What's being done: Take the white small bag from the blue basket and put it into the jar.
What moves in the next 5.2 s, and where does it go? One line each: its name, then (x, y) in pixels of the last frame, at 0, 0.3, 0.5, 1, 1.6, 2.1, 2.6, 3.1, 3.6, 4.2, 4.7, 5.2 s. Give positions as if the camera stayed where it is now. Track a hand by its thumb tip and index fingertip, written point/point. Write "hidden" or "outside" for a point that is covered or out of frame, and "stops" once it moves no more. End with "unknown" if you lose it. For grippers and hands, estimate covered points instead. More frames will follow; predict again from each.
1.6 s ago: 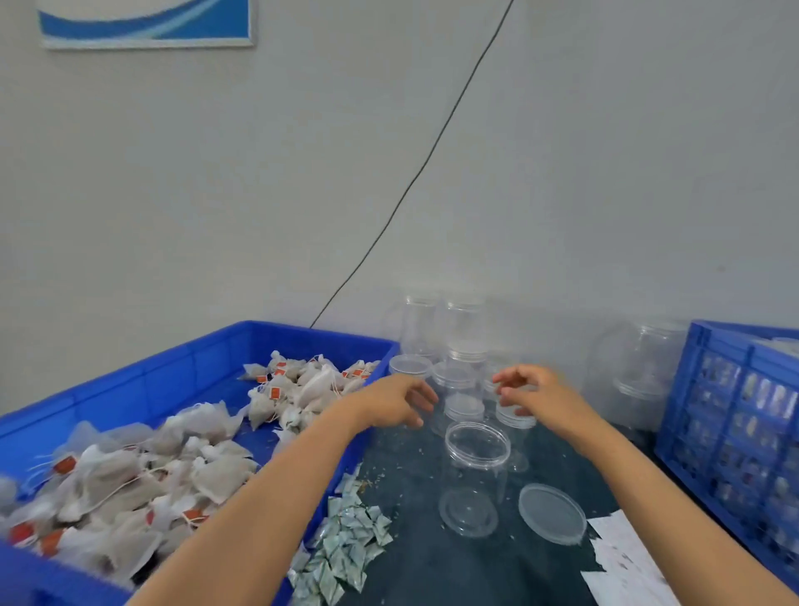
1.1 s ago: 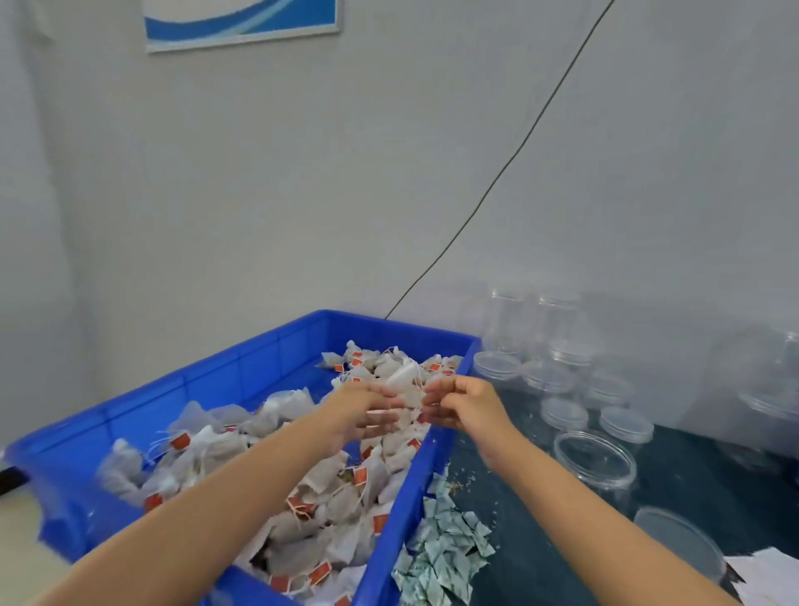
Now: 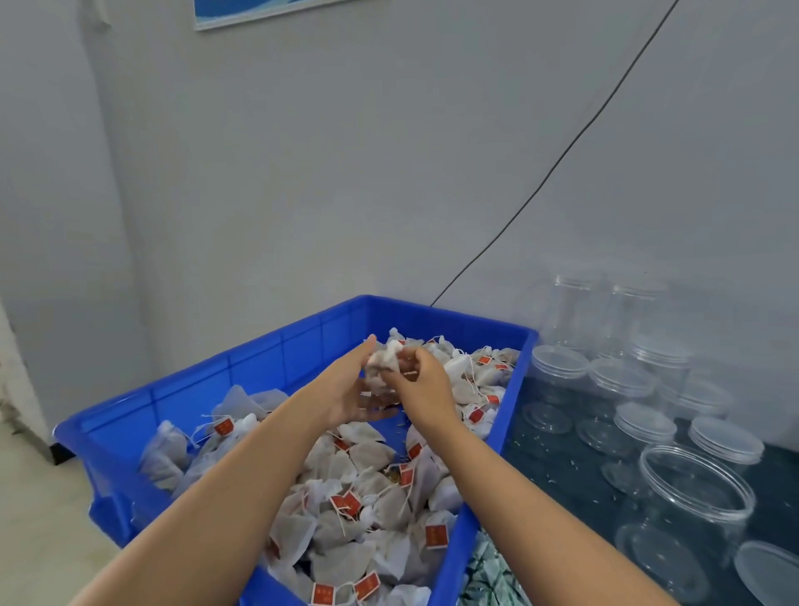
bunch of small white tea bags: (385, 366) (355, 365) (355, 368) (353, 370) (386, 381) (378, 390) (347, 373) (369, 387) (352, 369) (364, 372) (427, 383) (568, 360)
left hand: (383, 344)/(402, 367) (355, 363)/(353, 362) (358, 349)/(354, 362) (366, 392)/(361, 372) (383, 345)/(416, 370) (410, 388)/(404, 389) (370, 358)/(359, 359) (404, 359)/(389, 382) (381, 357)/(366, 369) (393, 364)/(379, 369) (434, 358)/(433, 385) (594, 343)/(589, 361)
right hand: (385, 364)/(389, 352) (388, 401)/(381, 384) (373, 502)/(371, 474) (377, 501)/(357, 476) (387, 368)/(389, 361) (380, 385)/(383, 367) (372, 504)/(371, 478) (387, 378)/(389, 376) (418, 422)/(411, 412) (425, 431)/(430, 440) (445, 361)/(440, 371) (602, 358)/(623, 347)

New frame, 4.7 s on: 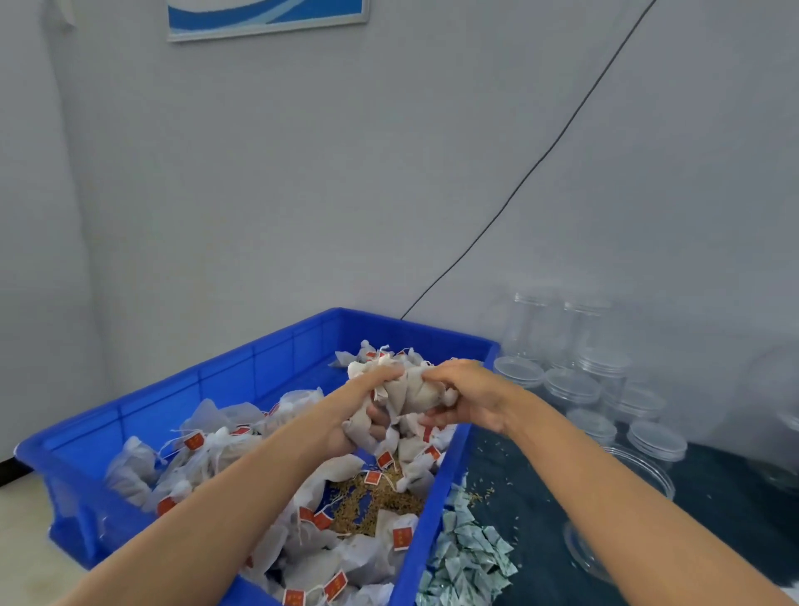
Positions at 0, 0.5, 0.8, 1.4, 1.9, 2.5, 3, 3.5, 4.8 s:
bunch of small white tea bags: (397, 394) (519, 371) (599, 383) (561, 397) (595, 418) (564, 415) (606, 435) (578, 428) (612, 503)
left hand: (404, 370)/(403, 395) (545, 356)/(541, 372) (636, 394)/(614, 388) (607, 403)/(586, 396) (647, 400)/(631, 432) (606, 403)/(600, 424) (642, 380)/(655, 441) (591, 373)/(610, 411) (625, 426)/(626, 433)
right hand: (415, 373)/(409, 383) (552, 370)/(570, 359) (636, 397)/(651, 390) (661, 411)/(676, 407) (620, 430)/(622, 391) (637, 429)/(643, 438) (611, 426)/(617, 398) (644, 410)/(646, 415) (662, 424)/(659, 431)

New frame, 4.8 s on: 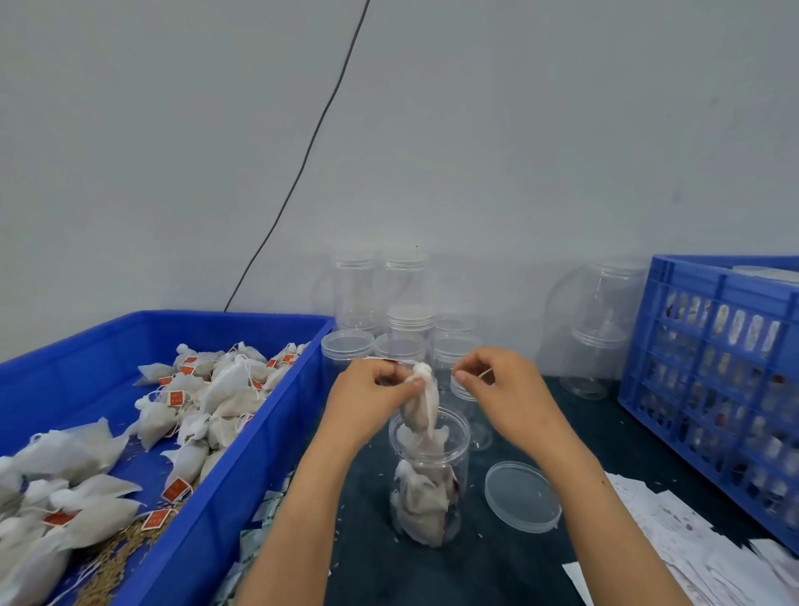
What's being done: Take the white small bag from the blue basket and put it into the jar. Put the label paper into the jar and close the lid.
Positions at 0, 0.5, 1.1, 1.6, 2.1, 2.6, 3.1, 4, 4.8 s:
transparent plastic jar: (428, 477) (428, 477) (428, 477) (428, 477) (428, 477) (428, 477) (428, 477) (427, 474) (451, 471)
bunch of small white tea bags: (422, 462) (425, 487) (425, 487) (425, 487) (425, 487) (425, 487) (425, 487) (424, 486) (446, 478)
small green and white sachet: hidden hidden hidden hidden (316, 535) (429, 385) (427, 433) (427, 440) (452, 450)
left hand: (423, 378)/(424, 386) (360, 386)/(373, 382) (284, 496)/(315, 486) (323, 570)/(308, 514) (323, 530)/(314, 522) (419, 388)/(416, 388) (423, 401)/(420, 393) (450, 495)/(399, 423) (482, 535)/(437, 431)
right hand: (454, 368)/(452, 376) (434, 421)/(416, 421) (435, 406)/(407, 418) (462, 407)/(432, 423) (457, 418)/(431, 430) (418, 389)/(428, 401) (467, 403)/(464, 407) (625, 459)/(616, 468) (585, 506)/(583, 483)

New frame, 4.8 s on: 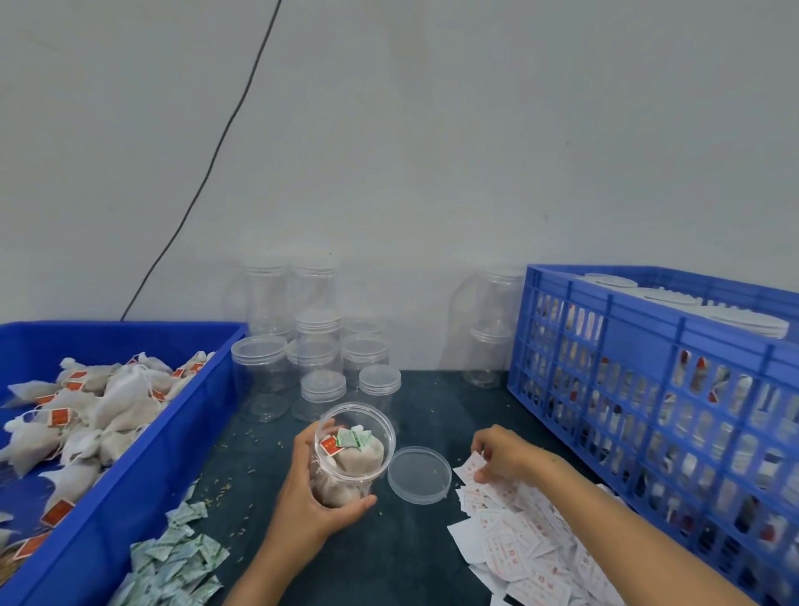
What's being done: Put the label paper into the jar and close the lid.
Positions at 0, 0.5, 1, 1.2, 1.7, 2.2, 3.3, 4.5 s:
transparent plastic jar: (350, 456) (343, 448) (337, 450) (335, 452) (333, 450) (327, 445) (329, 445) (318, 461)
clear round jar lid: (419, 475) (419, 475) (419, 475) (419, 475) (419, 475) (414, 473) (336, 421) (340, 421)
bunch of small white tea bags: (347, 465) (338, 460) (330, 468) (328, 468) (325, 467) (323, 457) (323, 462) (311, 473)
white label paper with red print: (472, 469) (403, 371) (346, 437) (339, 448) (338, 460) (328, 468) (331, 467) (313, 448)
left hand: (378, 510)/(340, 423) (372, 501)/(327, 420) (369, 498)/(324, 419) (370, 497)/(324, 418) (368, 493)/(317, 417) (360, 486)/(305, 417) (363, 484)/(314, 407) (299, 427)/(355, 472)
right hand: (472, 477)/(471, 458) (416, 364)/(417, 374) (347, 407)/(346, 409) (340, 415)/(337, 409) (333, 431)/(331, 418) (407, 509)/(403, 422) (310, 449)/(313, 381) (319, 430)/(300, 385)

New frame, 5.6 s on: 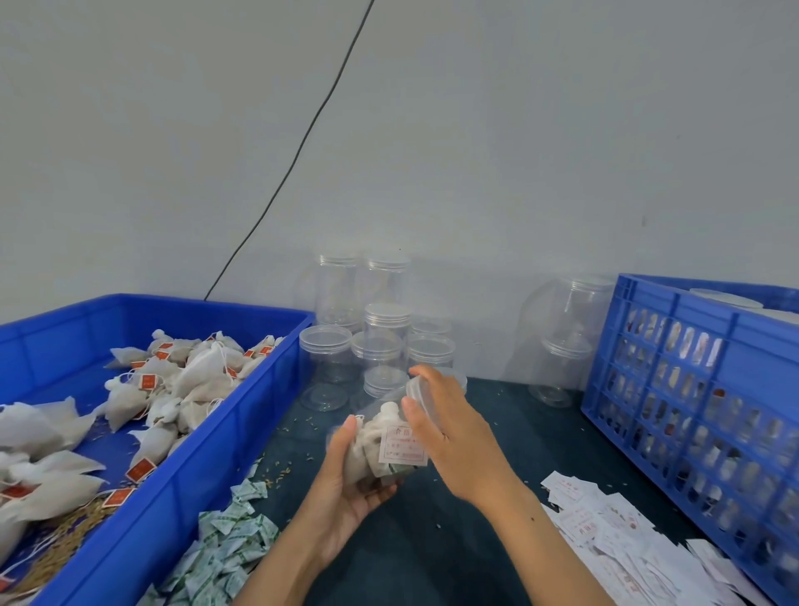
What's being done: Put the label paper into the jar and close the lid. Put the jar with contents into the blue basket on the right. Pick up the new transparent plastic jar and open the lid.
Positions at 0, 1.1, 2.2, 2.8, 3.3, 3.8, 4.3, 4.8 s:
transparent plastic jar: (381, 440) (511, 349) outside outside outside stops
clear round jar lid: (424, 407) (554, 283) outside outside outside stops
bunch of small white tea bags: (373, 449) (528, 353) outside hidden hidden hidden hidden hidden
white label paper with red print: (402, 445) (558, 325) hidden hidden hidden hidden hidden hidden
transparent plastic jar: (579, 315) (579, 315) (579, 315) (579, 315) (579, 315) (579, 315) (580, 308) (548, 308)
clear round jar lid: (588, 284) (588, 284) (588, 284) (588, 284) (588, 284) (588, 284) (588, 280) (556, 278)
left hand: (359, 419)/(397, 430) (508, 324)/(542, 326) outside outside (530, 358)/(557, 349) (550, 313)/(541, 306) (579, 322)/(566, 296) (571, 330)/(524, 297)
right hand: (402, 395)/(405, 365) (541, 278)/(556, 296) outside outside (616, 338)/(593, 328) (600, 328)/(594, 319) (579, 326)/(596, 316) (583, 336)/(576, 297)

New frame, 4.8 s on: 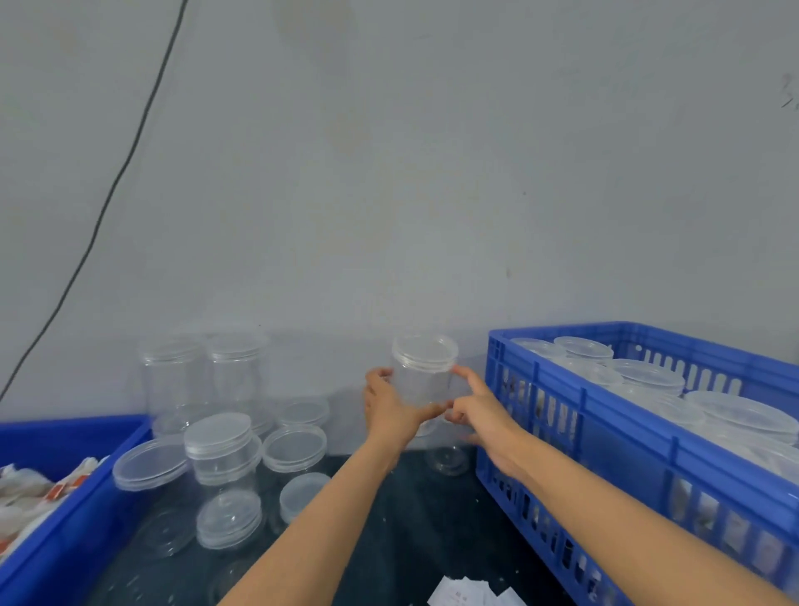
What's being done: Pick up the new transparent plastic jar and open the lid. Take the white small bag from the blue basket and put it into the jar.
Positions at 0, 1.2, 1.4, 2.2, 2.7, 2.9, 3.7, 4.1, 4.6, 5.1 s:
transparent plastic jar: (422, 381) outside outside outside outside outside outside outside stops
clear round jar lid: (424, 350) outside outside outside outside outside outside outside outside hidden
left hand: (444, 407)/(395, 373) outside/(275, 605) outside/(280, 600) outside/(271, 599) outside outside/(283, 599) outside outside outside outside
right hand: (452, 418)/(446, 369) (284, 586)/(320, 562) outside/(291, 564) outside/(263, 558) outside/(314, 539) outside/(269, 598) outside/(365, 601) outside (233, 514)/(215, 521) outside

